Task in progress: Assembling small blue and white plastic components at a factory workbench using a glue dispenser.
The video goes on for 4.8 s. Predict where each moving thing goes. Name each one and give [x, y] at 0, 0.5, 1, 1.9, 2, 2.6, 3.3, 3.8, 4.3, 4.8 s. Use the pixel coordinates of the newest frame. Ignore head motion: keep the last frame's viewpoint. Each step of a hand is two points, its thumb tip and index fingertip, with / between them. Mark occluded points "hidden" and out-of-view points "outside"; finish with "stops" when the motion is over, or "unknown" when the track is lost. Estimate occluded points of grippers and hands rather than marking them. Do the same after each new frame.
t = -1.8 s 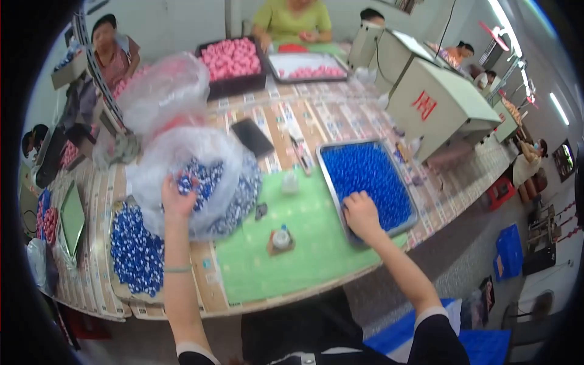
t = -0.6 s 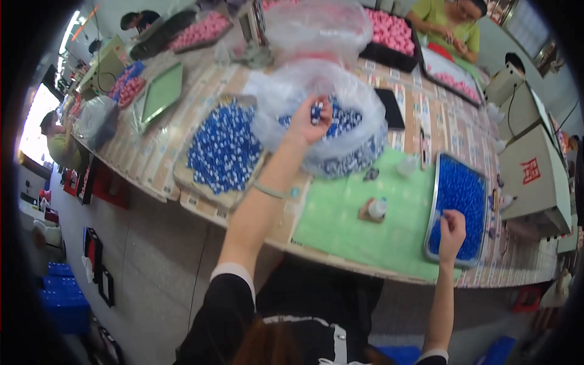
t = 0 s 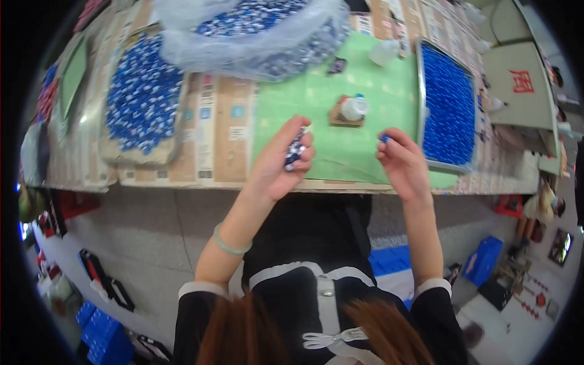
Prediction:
handful of blue and white plastic parts: [295, 151] [309, 156] [319, 157] [329, 164] [325, 151] [324, 155] [270, 143] [315, 158] [315, 160] [324, 161]
translucent blue plastic cap: [384, 139] [387, 133] [372, 105] [356, 138] [358, 141] [361, 150] [267, 107] stops
left hand: [296, 119]/[315, 121] [309, 130]/[322, 132] [324, 131]/[334, 129] [346, 140]/[351, 136] [347, 144]/[351, 140] [349, 151]/[349, 151] [275, 114]/[283, 111] [325, 129]/[338, 131] [323, 134]/[338, 131] [331, 132]/[347, 130]
right hand: [395, 143]/[391, 131] [397, 139]/[391, 125] [383, 113]/[383, 98] [368, 147]/[367, 137] [368, 149]/[366, 140] [367, 158]/[365, 149] [435, 108]/[435, 101] [440, 117]/[439, 109] [407, 137]/[399, 124] [403, 135]/[395, 122]

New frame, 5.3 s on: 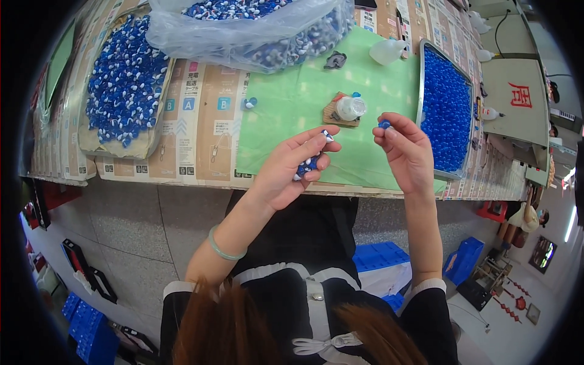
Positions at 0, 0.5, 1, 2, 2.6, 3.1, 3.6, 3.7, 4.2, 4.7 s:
handful of blue and white plastic parts: [308, 164] [304, 163] [316, 148] [229, 129] [307, 159] [303, 166] [307, 166] [306, 165] [316, 168] [312, 158]
translucent blue plastic cap: [384, 125] [364, 107] [355, 142] [249, 116] [235, 118] stops
translucent blue plastic cap: hidden hidden hidden hidden [431, 117] [397, 138] [382, 122] [375, 113] [369, 133] [353, 154]
left hand: [321, 136]/[335, 131] [318, 137]/[327, 132] [340, 147]/[344, 139] [250, 121]/[249, 113] [308, 122]/[329, 139] [312, 133]/[324, 140] [315, 133]/[330, 136] [317, 135]/[329, 134] [330, 139]/[339, 134] [340, 153]/[342, 153]
right hand: [391, 130]/[385, 114] [377, 110]/[375, 102] [362, 150]/[363, 140] [422, 126]/[424, 117] [432, 121]/[432, 112] [405, 142]/[395, 125] [387, 129]/[385, 115] [380, 119]/[380, 106] [375, 140]/[375, 127] [361, 161]/[359, 153]

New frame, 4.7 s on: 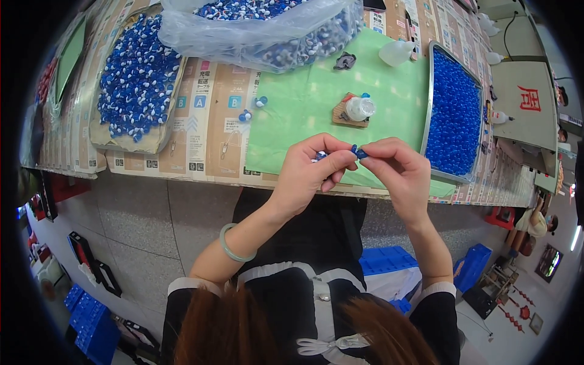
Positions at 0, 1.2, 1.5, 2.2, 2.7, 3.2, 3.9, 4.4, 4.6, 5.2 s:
handful of blue and white plastic parts: [320, 157] [308, 165] [319, 168] [314, 168] [314, 166] [313, 161] [323, 148] [327, 161] [310, 154] [305, 161]
translucent blue plastic cap: [361, 153] [255, 121] stops
translucent blue plastic cap: hidden hidden [416, 132] [406, 139] [394, 117] [378, 107] [363, 145] [371, 162] [351, 155] [269, 115]
left hand: [349, 152]/[350, 153] [315, 131]/[335, 138] [332, 134]/[345, 136] [330, 137]/[342, 134] [331, 136]/[342, 132] [331, 135]/[338, 131] [353, 147]/[351, 145] [359, 161]/[356, 160] [335, 153]/[333, 150] [307, 130]/[325, 127]
right hand: [369, 161]/[367, 152] [446, 113]/[446, 103] [423, 135]/[418, 122] [414, 144]/[405, 128] [400, 124]/[396, 109] [387, 114]/[385, 106] [371, 150]/[366, 144] [377, 169]/[378, 160] [369, 166]/[372, 151] [440, 119]/[441, 115]

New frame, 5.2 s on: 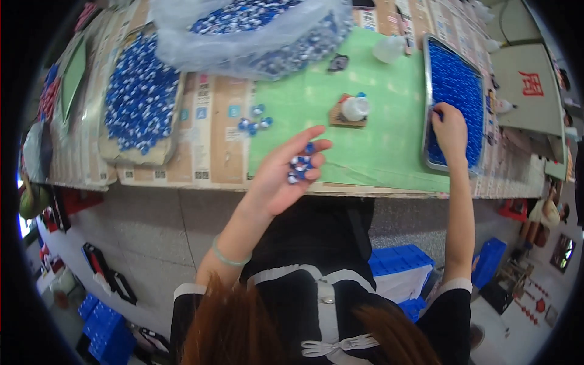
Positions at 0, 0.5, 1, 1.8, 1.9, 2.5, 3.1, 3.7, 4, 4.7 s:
handful of blue and white plastic parts: [300, 165] [304, 172] [310, 168] [302, 168] [302, 167] [316, 173] [322, 183] [252, 160] [299, 170] [306, 172]
translucent blue plastic cap: hidden [401, 137] [396, 132] [367, 106] [364, 105] [350, 140] [351, 154] [233, 119] stops
left hand: [299, 135]/[318, 130] [313, 137]/[330, 138] [319, 135]/[336, 132] [312, 137]/[324, 134] [312, 137]/[323, 134] [333, 144]/[341, 137] [339, 153]/[344, 155] [265, 134]/[268, 121] [300, 144]/[322, 143] [318, 145]/[335, 139]
right hand: [437, 111]/[438, 107] [410, 140]/[402, 124] [409, 135]/[400, 121] [379, 111]/[380, 95] [375, 109]/[374, 94] [360, 149]/[358, 138] [360, 160]/[358, 153] [437, 117]/[437, 110] [445, 111]/[443, 104] [401, 146]/[395, 134]

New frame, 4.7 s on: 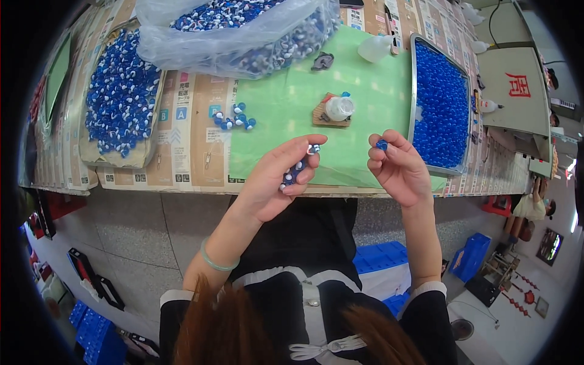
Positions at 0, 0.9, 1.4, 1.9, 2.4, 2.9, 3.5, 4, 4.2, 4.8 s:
handful of blue and white plastic parts: [293, 172] [292, 169] [300, 154] [302, 166] [247, 168] [297, 169] [289, 169] [291, 170] [297, 168] [300, 159]
translucent blue plastic cap: [381, 144] [350, 104] [338, 143] [341, 160] [255, 108] stops
translucent blue plastic cap: hidden hidden hidden hidden hidden [408, 131] [383, 138] [354, 105] [355, 118] [339, 148]
left hand: [305, 145]/[322, 139] [307, 142]/[317, 136] [326, 147]/[328, 141] [329, 163]/[329, 160] [258, 132]/[265, 125] [307, 133]/[325, 137] [300, 138]/[316, 131] [306, 139]/[318, 134] [312, 138]/[322, 133] [326, 153]/[332, 151]
right hand: [390, 148]/[384, 135] [364, 109]/[360, 100] [349, 150]/[347, 140] [347, 167]/[345, 158] [421, 124]/[422, 114] [414, 134]/[410, 122] [393, 142]/[385, 128] [360, 110]/[357, 97] [363, 125]/[362, 112] [345, 157]/[347, 150]

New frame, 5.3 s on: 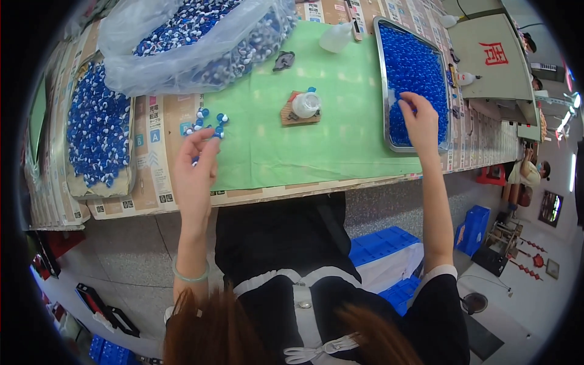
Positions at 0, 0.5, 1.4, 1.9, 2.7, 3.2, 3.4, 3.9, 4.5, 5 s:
handful of blue and white plastic parts: [195, 162] [265, 168] [272, 173] [270, 176] [268, 164] [271, 171] [265, 166] [252, 176] [266, 182] [263, 177]
translucent blue plastic cap: [253, 138] [208, 133] stops
translucent blue plastic cap: hidden hidden [346, 123] [316, 99] [308, 147] [312, 160] [302, 155] [221, 113] stops
translucent blue plastic cap: hidden hidden hidden hidden hidden hidden hidden hidden [357, 128] [348, 114]
left hand: [220, 144]/[218, 136] [259, 142]/[281, 150] [273, 144]/[290, 137] [276, 146]/[287, 142] [300, 154]/[300, 144] [306, 164]/[303, 161] [290, 158]/[290, 156] [247, 147]/[267, 139] [272, 150]/[289, 149] [264, 145]/[281, 140]
right hand: [401, 104]/[401, 95] [407, 88]/[408, 82] [355, 126]/[345, 111] [328, 102]/[323, 94] [318, 150]/[312, 144] [319, 166]/[318, 156] [317, 161]/[315, 144] [398, 94]/[400, 89] [367, 129]/[358, 116] [357, 116]/[352, 103]

